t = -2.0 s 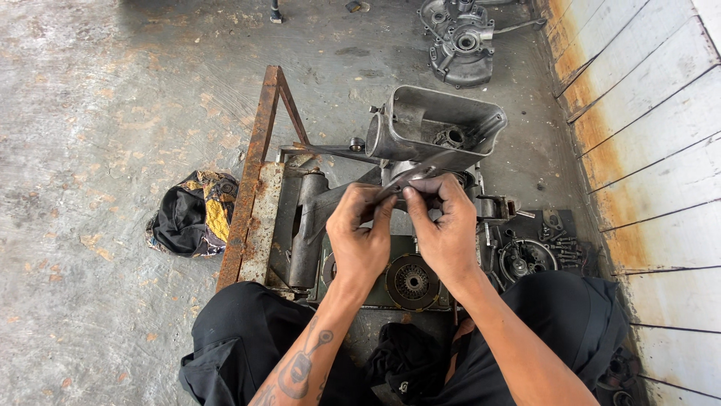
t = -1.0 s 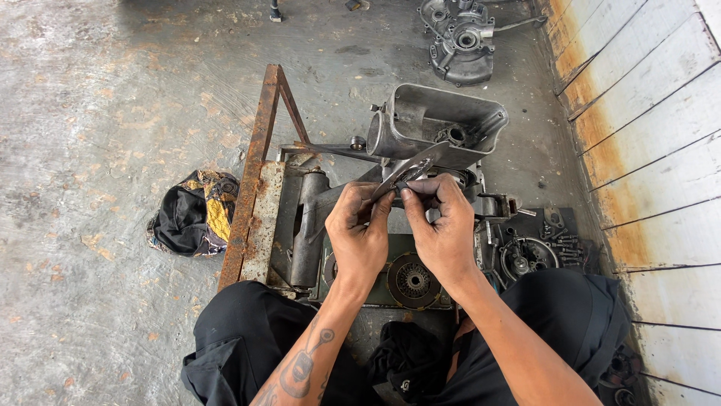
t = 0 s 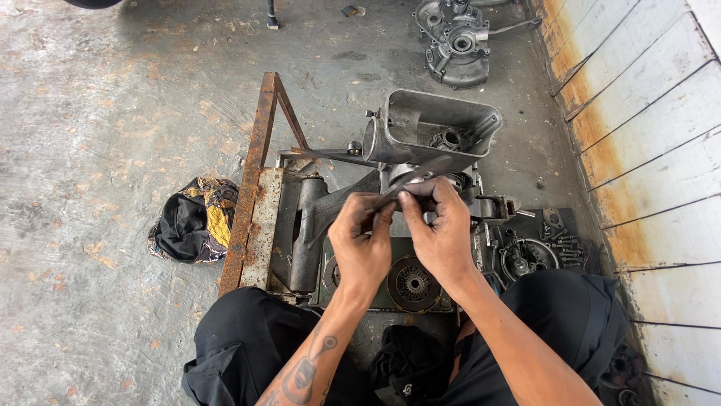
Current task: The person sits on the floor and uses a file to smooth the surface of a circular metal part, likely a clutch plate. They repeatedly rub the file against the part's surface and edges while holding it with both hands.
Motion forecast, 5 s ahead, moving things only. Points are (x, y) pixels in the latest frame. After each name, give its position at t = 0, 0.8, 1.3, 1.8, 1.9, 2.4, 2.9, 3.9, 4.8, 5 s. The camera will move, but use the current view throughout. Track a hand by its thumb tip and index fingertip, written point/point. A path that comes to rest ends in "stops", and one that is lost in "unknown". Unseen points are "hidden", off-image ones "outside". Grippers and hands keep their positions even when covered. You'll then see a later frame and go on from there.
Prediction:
round steel clutch plate with toothed hole: (412, 179) (401, 176) (407, 160) (410, 168) (405, 167) (411, 177) (414, 180) (407, 175) stops
small dark abrasive file: hidden (394, 193) (420, 174) (421, 173) (423, 173) hidden hidden hidden (403, 184) (402, 185)
left hand: (386, 198)/(385, 202) (383, 197)/(381, 199) (388, 190)/(381, 191) (390, 197)/(382, 192) (384, 196)/(379, 193) (389, 195)/(387, 199) (389, 197)/(388, 201) (382, 194)/(380, 197) (382, 193)/(382, 188) (380, 196)/(378, 194)
right hand: (406, 195)/(404, 193) (404, 199)/(403, 198) (427, 181)/(427, 178) (437, 176)/(437, 175) (434, 175)/(439, 174) (410, 188)/(414, 189) stops

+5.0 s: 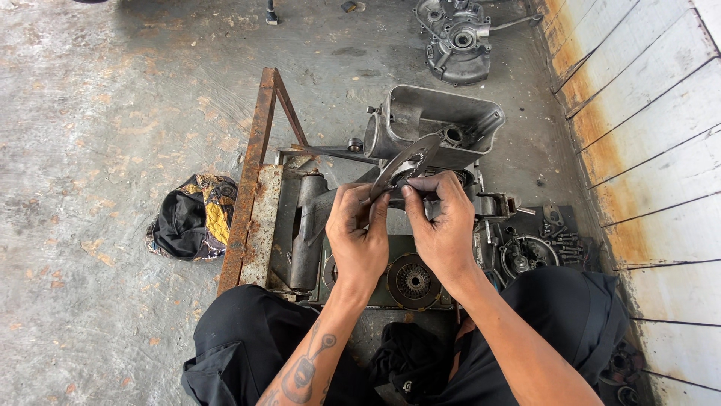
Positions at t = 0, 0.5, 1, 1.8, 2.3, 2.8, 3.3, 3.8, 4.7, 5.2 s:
small dark abrasive file: (402, 183) (397, 187) (402, 184) (409, 179) (419, 177) (421, 172) (405, 182) (406, 179) (397, 187) (394, 187)
left hand: (380, 194)/(378, 192) (383, 193)/(381, 193) (383, 193)/(381, 193) (376, 191)/(374, 192) (385, 192)/(374, 193) (395, 197)/(385, 195) (388, 194)/(382, 195) stops
right hand: (406, 187)/(410, 185) (405, 190)/(407, 189) (406, 187)/(409, 186) (416, 185)/(415, 179) (428, 181)/(425, 177) (435, 175)/(437, 175) (411, 186)/(416, 183) (414, 185)/(415, 183) (405, 192)/(405, 189) (402, 192)/(405, 189)

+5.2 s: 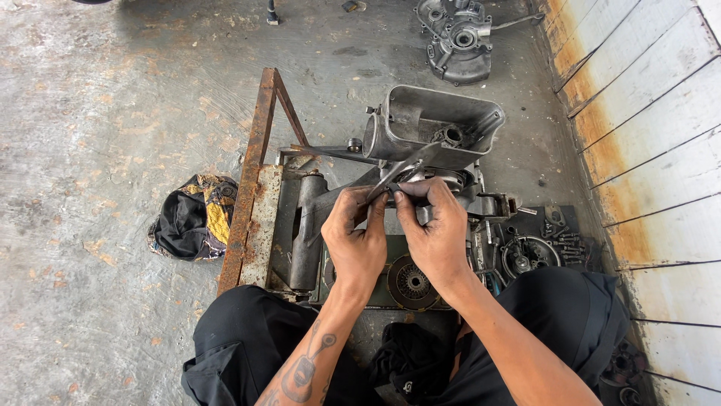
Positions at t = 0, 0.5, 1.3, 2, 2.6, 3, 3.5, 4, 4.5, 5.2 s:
small dark abrasive file: (393, 187) (403, 186) (420, 184) (400, 184) (397, 185) (396, 185) (395, 186) (394, 187) (404, 185) (420, 181)
left hand: (382, 192)/(381, 196) (384, 195)/(382, 198) (397, 195)/(386, 191) (383, 193)/(378, 187) (386, 196)/(388, 192) (382, 193)/(383, 189) (389, 197)/(392, 195) (382, 194)/(381, 195) (385, 196)/(385, 197) (394, 197)/(385, 195)
right hand: (401, 191)/(403, 189) (401, 192)/(402, 190) (433, 185)/(427, 185) (410, 190)/(410, 185) (404, 187)/(409, 188) (405, 190)/(405, 189) (405, 188)/(408, 189) (400, 191)/(403, 189) (400, 191)/(403, 191) (431, 179)/(428, 182)

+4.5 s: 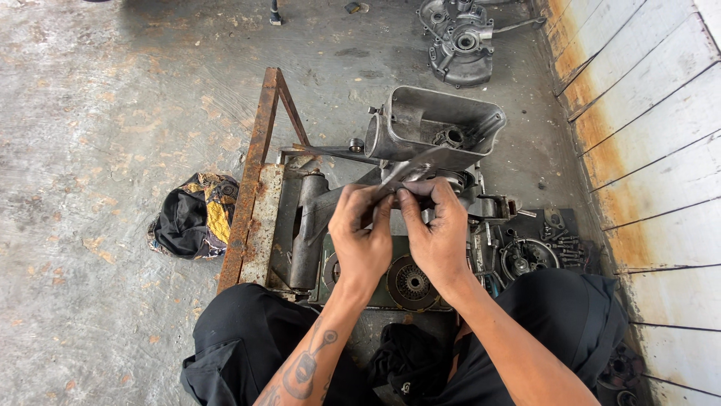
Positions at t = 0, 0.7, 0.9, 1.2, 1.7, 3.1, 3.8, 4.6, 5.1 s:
round steel clutch plate with toothed hole: (410, 175) (408, 164) (410, 165) (408, 165) (409, 167) (413, 170) (420, 172) (413, 161) (407, 166)
small dark abrasive file: (408, 184) (424, 180) (425, 181) (418, 176) (405, 182) hidden hidden (431, 174) (425, 174)
left hand: (388, 194)/(388, 196) (397, 195)/(388, 193) (399, 192)/(389, 187) (394, 193)/(387, 191) (390, 190)/(384, 190) (385, 192)/(387, 180) (389, 193)/(392, 184) (400, 196)/(392, 186) (387, 190)/(382, 183)
right hand: (403, 190)/(407, 190) (435, 179)/(431, 181) (434, 179)/(434, 180) (429, 180)/(429, 179) (414, 186)/(414, 182) (409, 187)/(412, 184) (408, 188)/(409, 187) (437, 177)/(432, 178) (436, 175)/(436, 173)

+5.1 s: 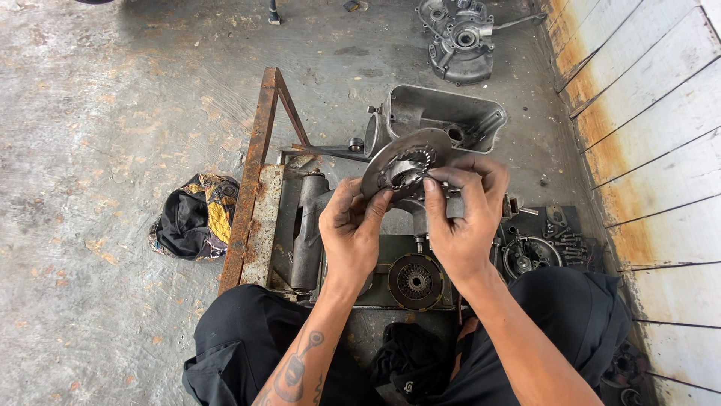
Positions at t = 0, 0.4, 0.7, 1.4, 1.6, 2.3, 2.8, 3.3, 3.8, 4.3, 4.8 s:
small dark abrasive file: (424, 174) (403, 179) (403, 179) (402, 180) (400, 182) (402, 184) (404, 186) (407, 192) (405, 194) (410, 191) (402, 192)
right hand: (435, 175)/(434, 173) (409, 185)/(411, 181) (414, 185)/(413, 181) (410, 187)/(408, 184) (405, 188)/(408, 185) (409, 187)/(410, 187) (412, 190)/(414, 190) (417, 195)/(416, 194) (410, 199)/(412, 199) (416, 196)/(418, 195) (407, 193)/(410, 193)

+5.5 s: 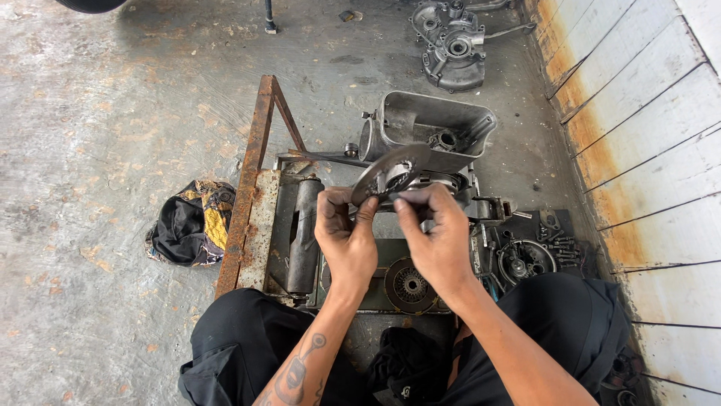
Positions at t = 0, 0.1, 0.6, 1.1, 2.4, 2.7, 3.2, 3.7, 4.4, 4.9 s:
round steel clutch plate with toothed hole: (391, 176) (384, 171) (405, 168) (407, 179) (406, 181) (411, 187) (400, 183) (393, 173) (401, 174) (403, 177)
small dark abrasive file: (393, 196) (407, 188) (420, 186) (404, 189) (397, 191) (399, 192) (402, 192) (405, 192) (410, 185) (401, 187)
left hand: (371, 197)/(360, 203) (368, 194)/(354, 202) (388, 198)/(373, 195) (385, 197)/(378, 195) (386, 198)/(381, 202) (387, 201)/(384, 204) (378, 198)/(375, 201) (382, 195)/(367, 199) (388, 197)/(383, 191) (385, 197)/(382, 192)
right hand: (400, 206)/(399, 202) (411, 198)/(409, 195) (428, 185)/(427, 184) (409, 194)/(413, 192) (404, 195)/(407, 196) (400, 196)/(404, 195) (395, 201)/(396, 201) (413, 196)/(411, 196) (418, 190)/(419, 187) (407, 191)/(410, 188)

